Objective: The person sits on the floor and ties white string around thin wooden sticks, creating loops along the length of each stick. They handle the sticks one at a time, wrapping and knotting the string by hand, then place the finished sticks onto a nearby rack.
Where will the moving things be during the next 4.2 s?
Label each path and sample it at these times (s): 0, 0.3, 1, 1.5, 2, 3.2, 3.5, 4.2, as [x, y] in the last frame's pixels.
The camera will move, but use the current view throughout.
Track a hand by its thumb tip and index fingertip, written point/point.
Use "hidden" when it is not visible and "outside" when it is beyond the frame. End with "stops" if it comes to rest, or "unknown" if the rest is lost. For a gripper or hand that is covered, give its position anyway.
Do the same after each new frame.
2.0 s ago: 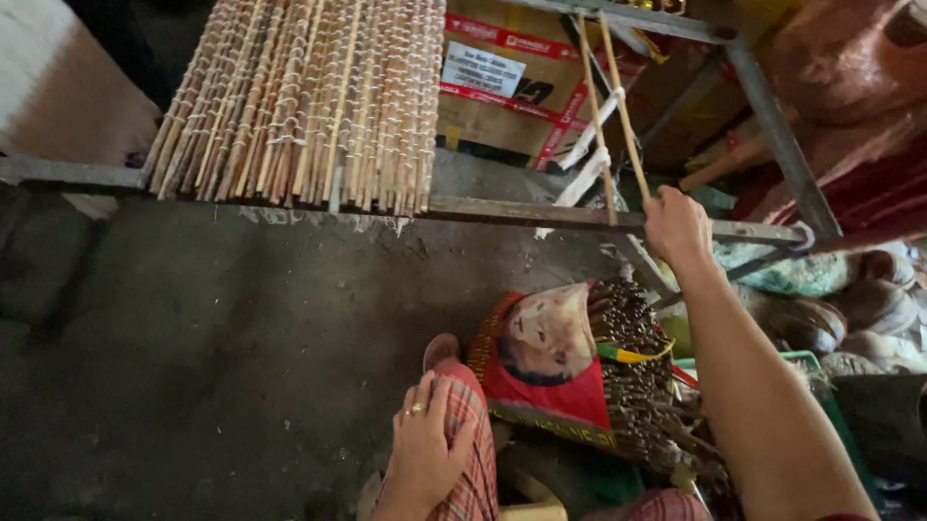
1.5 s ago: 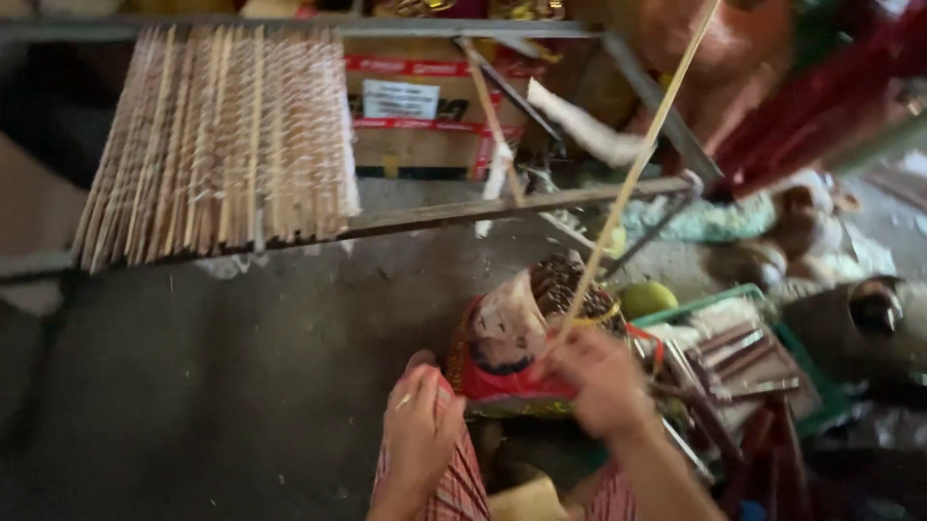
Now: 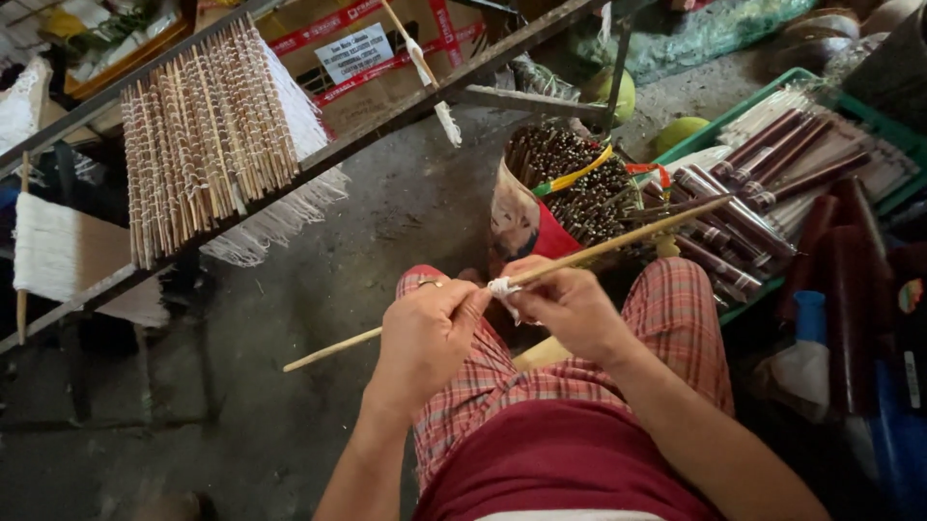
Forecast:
wooden stick with white string loops: [510, 284] [494, 277] [490, 286] [488, 287] [490, 286] [492, 292] [490, 291] [483, 292]
left hand: [491, 293]/[483, 308] [482, 290]/[477, 299] [496, 291]/[472, 312] [491, 291]/[471, 316] [495, 292]/[474, 316] [500, 299]/[473, 320] [506, 298]/[466, 323] [495, 298]/[459, 327]
right hand: [508, 297]/[501, 290] [519, 287]/[511, 284] [541, 265]/[530, 276] [546, 258]/[539, 266] [531, 280]/[525, 278] [523, 285]/[518, 293] [520, 282]/[517, 295] [533, 275]/[529, 278]

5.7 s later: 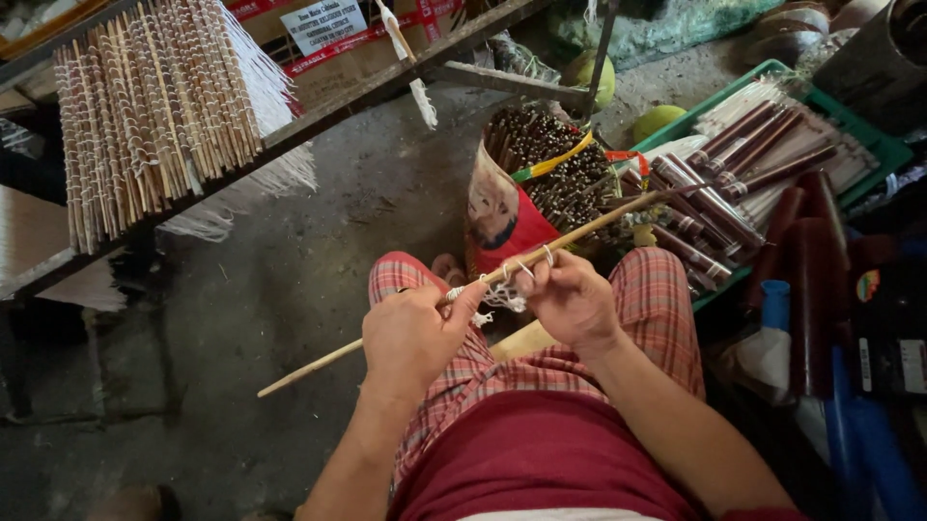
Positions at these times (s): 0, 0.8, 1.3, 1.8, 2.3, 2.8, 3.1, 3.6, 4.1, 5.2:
wooden stick with white string loops: [472, 287] [440, 283] [419, 272] [419, 280] [452, 281] [514, 250] [513, 254] [514, 258] [523, 259] [522, 258]
left hand: [485, 293]/[441, 322] [455, 283]/[427, 302] [439, 266]/[410, 293] [445, 275]/[418, 298] [469, 280]/[447, 290] [456, 285]/[435, 316] [452, 291]/[435, 317] [466, 287]/[439, 316] [462, 288]/[447, 318] [470, 294]/[441, 320]
right hand: [552, 275]/[542, 282] [586, 241]/[573, 251] [565, 264]/[564, 276] [542, 238]/[540, 198] [490, 267]/[489, 295] [476, 289]/[467, 264] [478, 296]/[475, 291] [493, 278]/[488, 280] [479, 302]/[477, 295] [479, 294]/[480, 304]

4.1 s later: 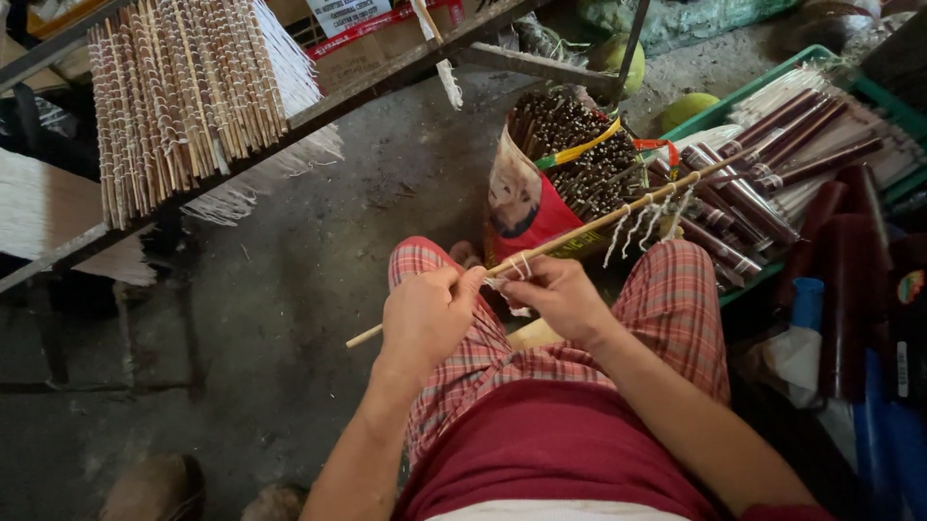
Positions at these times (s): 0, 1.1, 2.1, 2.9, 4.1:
wooden stick with white string loops: [547, 246] [547, 245] [522, 250] [553, 244] [514, 229]
left hand: [486, 273]/[469, 303] [493, 280]/[462, 305] [474, 281]/[450, 305] [486, 281]/[461, 306] [468, 261]/[452, 242]
right hand: [501, 288]/[499, 281] [502, 279]/[502, 290] [551, 239]/[547, 249] [600, 249]/[594, 256] [490, 254]/[488, 265]

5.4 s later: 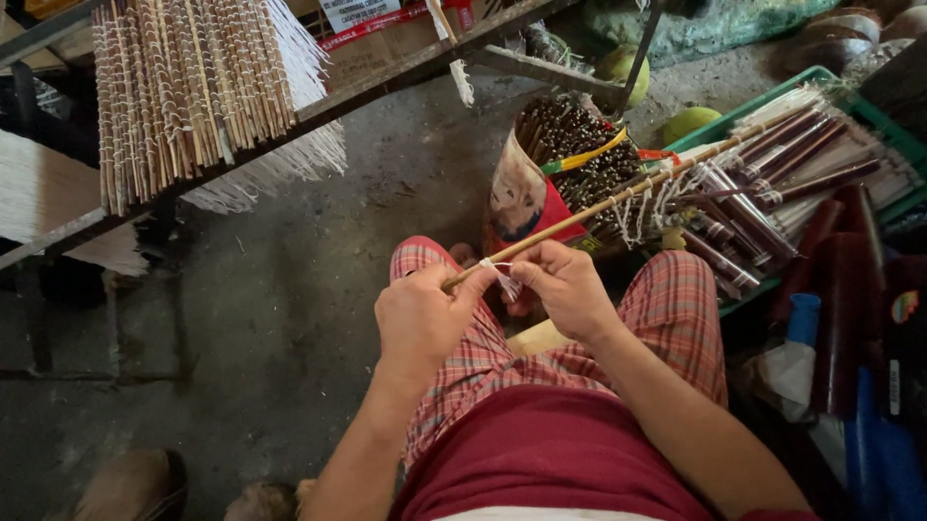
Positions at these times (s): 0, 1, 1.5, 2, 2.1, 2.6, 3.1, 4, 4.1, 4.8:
wooden stick with white string loops: [605, 204] [610, 191] [612, 198] [615, 216] [623, 225] [614, 200] [615, 207] [621, 229] [622, 226] [612, 215]
left hand: [495, 275]/[451, 304] [490, 273]/[462, 299] [494, 276]/[457, 304] [501, 280]/[454, 307] [504, 281]/[454, 308] [493, 280]/[459, 309] [481, 285]/[470, 305] [490, 280]/[447, 307] stops
right hand: [510, 264]/[511, 267] [506, 271]/[502, 271] [522, 252]/[520, 266] [503, 290]/[495, 293] [502, 300]/[496, 305] [516, 266]/[509, 276] [515, 264]/[512, 276] [499, 287]/[501, 303] [502, 284]/[507, 300] [526, 259]/[531, 268]

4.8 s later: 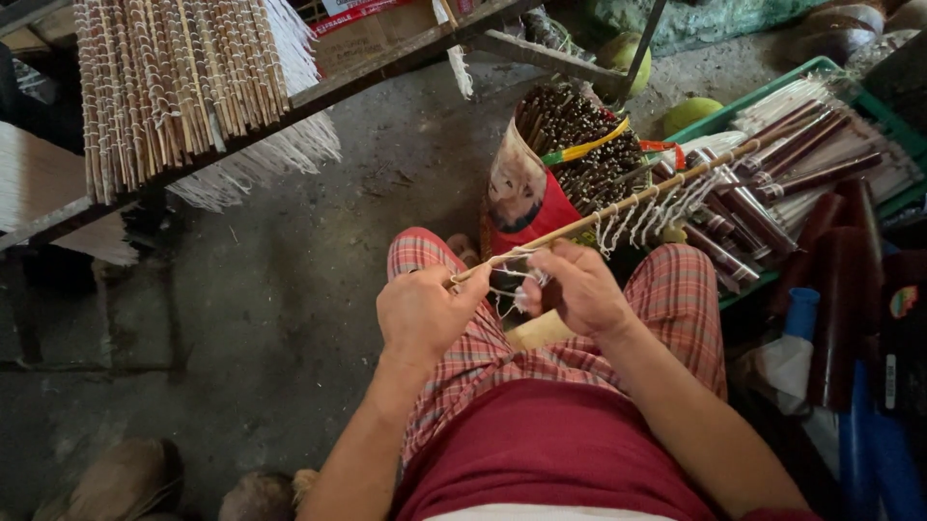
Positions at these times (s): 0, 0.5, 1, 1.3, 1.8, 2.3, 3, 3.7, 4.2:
wooden stick with white string loops: [616, 208] [610, 210] [623, 217] [648, 205] [636, 201] [616, 167] [609, 186] [594, 193] [641, 151]
left hand: [495, 275]/[450, 301] [485, 275]/[452, 297] [491, 282]/[462, 301] [501, 276]/[471, 303] [483, 268]/[467, 283] [465, 252]/[446, 273] [473, 263]/[463, 274] [481, 261]/[470, 274] [526, 261]/[515, 254]
right hand: [527, 253]/[531, 262] [541, 248]/[540, 267] [535, 270]/[538, 270] [580, 262]/[576, 277] [611, 239]/[599, 238] [571, 265]/[574, 276] [480, 274]/[471, 279] [500, 264]/[505, 304] [524, 242]/[524, 270]

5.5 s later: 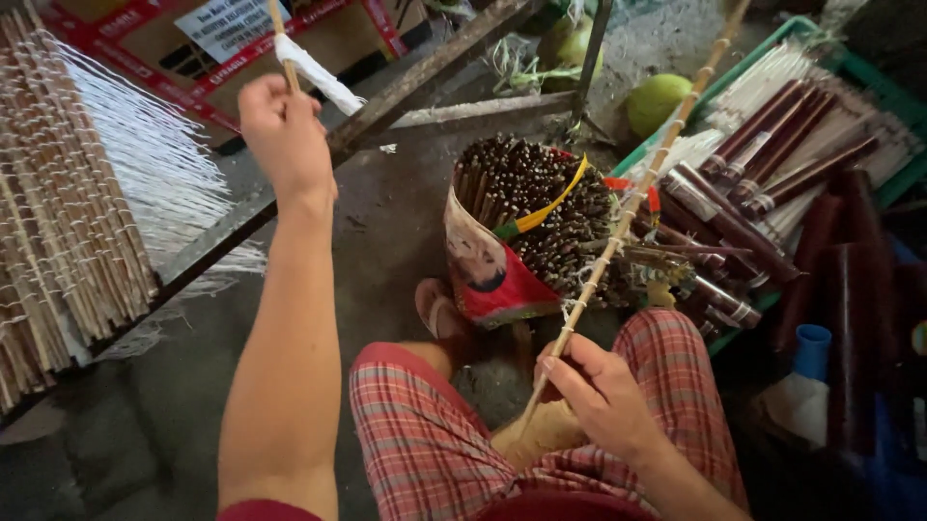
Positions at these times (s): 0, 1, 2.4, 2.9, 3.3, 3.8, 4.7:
wooden stick with white string loops: [633, 205] [549, 323] [456, 330] [458, 331] [464, 320] [455, 325] [453, 333]
wooden stick with bunched white string: [275, 12] [361, 478] outside outside [323, 508] outside outside
left hand: [295, 97]/[293, 85] outside/[562, 494] outside/[440, 454] [499, 492]/[460, 440] [396, 489]/[365, 453] [504, 506]/[492, 482] outside/[479, 508]
right hand: [546, 359]/[541, 377] [603, 486]/[592, 473] [573, 494]/[569, 481] [578, 494]/[573, 486] [587, 484]/[581, 479] [577, 488]/[571, 474] [575, 489]/[570, 484]

